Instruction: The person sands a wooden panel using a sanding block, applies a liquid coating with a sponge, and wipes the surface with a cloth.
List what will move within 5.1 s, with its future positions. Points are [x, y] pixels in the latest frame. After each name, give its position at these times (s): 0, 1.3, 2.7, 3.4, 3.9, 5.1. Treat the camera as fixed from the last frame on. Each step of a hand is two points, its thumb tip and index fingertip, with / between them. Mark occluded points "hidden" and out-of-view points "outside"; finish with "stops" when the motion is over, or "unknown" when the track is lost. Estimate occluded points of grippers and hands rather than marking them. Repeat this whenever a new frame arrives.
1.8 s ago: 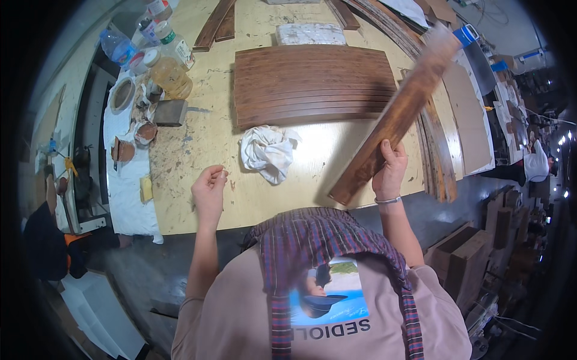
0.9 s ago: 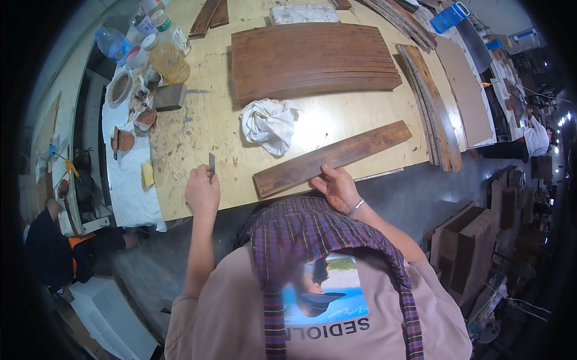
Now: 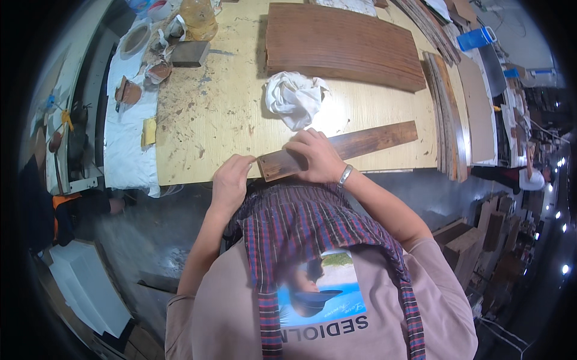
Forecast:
brown wooden slat: [340, 148] [348, 143] [346, 150] [327, 144] [332, 147] [337, 149]
thin metal scraper blade: [253, 160] [266, 163] [235, 141] [401, 146] hidden [297, 127]
left hand: [247, 166]/[252, 158] [261, 167]/[267, 162] [241, 148]/[239, 144] [394, 146]/[395, 146] [392, 161]/[396, 162] [297, 130]/[295, 129]
right hand: [297, 170]/[289, 148] [298, 172]/[295, 146] [323, 167]/[328, 139] [298, 149]/[303, 140] [300, 162]/[309, 146] [395, 150]/[397, 153]

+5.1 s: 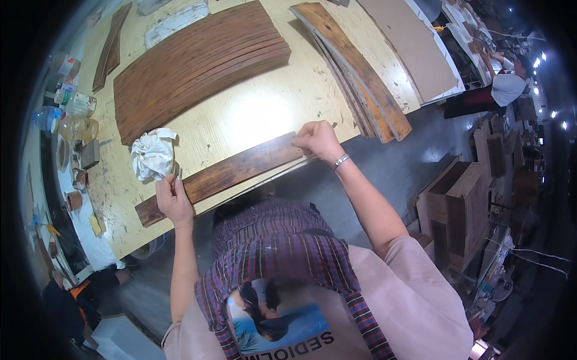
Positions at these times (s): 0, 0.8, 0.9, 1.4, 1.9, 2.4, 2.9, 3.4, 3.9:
brown wooden slat: [224, 175] [217, 179] [215, 178] [213, 174] [220, 167] [220, 167] [215, 167] [212, 166] [210, 166]
thin metal scraper blade: [176, 175] [181, 171] [179, 169] [188, 164] [186, 164] [185, 163] [300, 142] [300, 149] [302, 150]
left hand: [177, 178]/[175, 178] [181, 177]/[178, 176] [181, 177]/[178, 175] [182, 168]/[181, 164] [181, 168]/[179, 162] [181, 168]/[179, 164] [290, 145]/[292, 144] [288, 150]/[289, 150] [289, 153]/[292, 153]
right hand: [294, 142]/[299, 143] [257, 182]/[241, 154] [258, 179]/[243, 155] [262, 153]/[267, 152] [308, 151]/[313, 154] [314, 149]/[315, 152] [225, 169]/[227, 141] [216, 171]/[219, 144] [212, 170]/[216, 145]

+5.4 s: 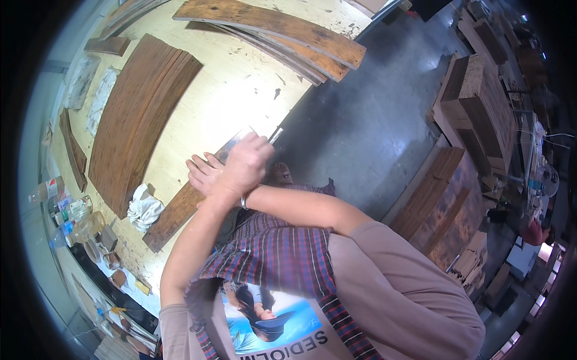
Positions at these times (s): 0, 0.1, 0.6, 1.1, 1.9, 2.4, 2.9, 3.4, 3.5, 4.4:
thin metal scraper blade: hidden hidden hidden [171, 175] [179, 172] [173, 158] [173, 183] [160, 252] [165, 256] [162, 252]
left hand: [264, 157]/[268, 154] [263, 152]/[266, 150] [272, 162]/[272, 160] [172, 177]/[174, 178] [183, 173]/[183, 175] [186, 159]/[181, 152] [179, 186]/[177, 179] [172, 247]/[170, 246] [174, 246]/[171, 247] [173, 243]/[171, 242]
right hand: [202, 204]/[192, 173] [202, 206]/[192, 174] [201, 209]/[191, 175] [239, 155]/[243, 135] [266, 126]/[265, 126] [225, 183]/[208, 159] [218, 198]/[200, 177] [224, 168]/[205, 154] [207, 186]/[195, 172] [182, 193]/[187, 190]

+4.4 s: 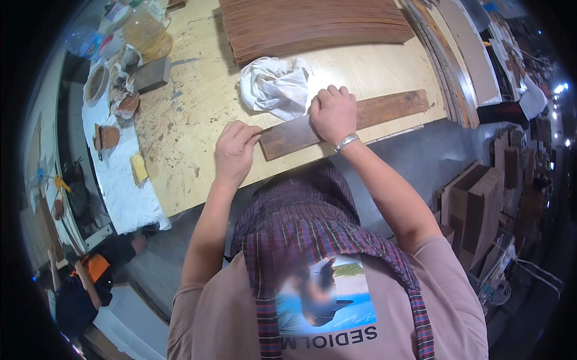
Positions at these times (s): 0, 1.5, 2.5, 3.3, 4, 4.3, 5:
brown wooden slat: [347, 117] [346, 122] [354, 124] [347, 106] [346, 106] [346, 105] [364, 121]
thin metal scraper blade: [258, 133] [207, 137] [169, 126] stops
dark grey sanding block: [152, 75] [152, 75] [246, 169] [273, 217] [283, 183] [286, 182] [317, 86]
left hand: [257, 137]/[258, 134] [203, 151]/[204, 145] [254, 175]/[233, 154] [283, 209]/[262, 206] [289, 186]/[268, 177] [281, 186]/[259, 176] [314, 99]/[305, 69]
right hand: [316, 101]/[321, 104] [317, 103]/[321, 105] [313, 115]/[317, 117] [303, 115]/[308, 115] [304, 114]/[309, 115] [303, 115]/[308, 114] [345, 156]/[335, 123]

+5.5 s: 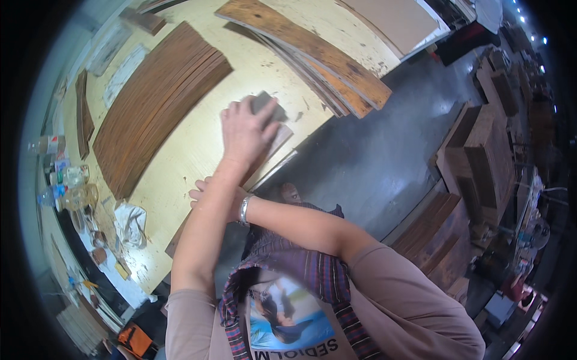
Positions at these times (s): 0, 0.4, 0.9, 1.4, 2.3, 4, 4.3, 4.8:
brown wooden slat: [242, 175] [244, 170] [237, 167] [228, 176] [187, 226] [90, 154] [102, 139] [116, 125]
dark grey sanding block: [268, 108] [276, 119] [257, 100] [170, 211] [99, 187] stops
yellow sponge: [121, 270] [121, 270] [121, 270] [121, 270] [121, 270] [119, 270] [116, 246] [125, 236]
left hand: [279, 128]/[279, 104] [282, 136]/[286, 112] [266, 115]/[266, 93] [145, 209]/[163, 195] [136, 245]/[122, 230] [124, 266]/[113, 266] [124, 248]/[103, 239] [135, 239]/[114, 230]
right hand: [204, 213]/[201, 203] [198, 216]/[193, 204] [202, 225]/[194, 203] [212, 222]/[199, 201] [203, 229]/[176, 210] [104, 195]/[100, 166] [105, 170]/[104, 152] [109, 150]/[111, 123]

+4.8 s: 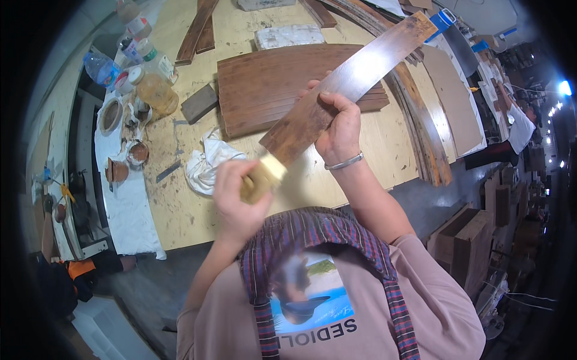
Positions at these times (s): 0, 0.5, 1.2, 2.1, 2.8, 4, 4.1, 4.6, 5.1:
brown wooden slat: [344, 88] [345, 89] [354, 90] [360, 88] [336, 75] [306, 74] [288, 82] [288, 122] [295, 90]
yellow sponge: [263, 177] [270, 173] [255, 159] [275, 167] [277, 165] [328, 166] [321, 134] [157, 49] [278, 100]
left hand: [269, 187]/[257, 163] [275, 189]/[269, 165] [240, 171]/[245, 144] [248, 171]/[261, 146] [271, 176]/[282, 147] [305, 174]/[328, 148] [302, 145]/[320, 114] [169, 50]/[156, 36] [265, 114]/[272, 85]
right hand: [323, 97]/[323, 77] [325, 99]/[325, 79] [330, 100]/[330, 79] [336, 98]/[334, 78] [375, 78]/[314, 78] [305, 64]/[288, 81] [296, 79]/[277, 99] [305, 132]/[304, 148] [306, 94]/[311, 106]

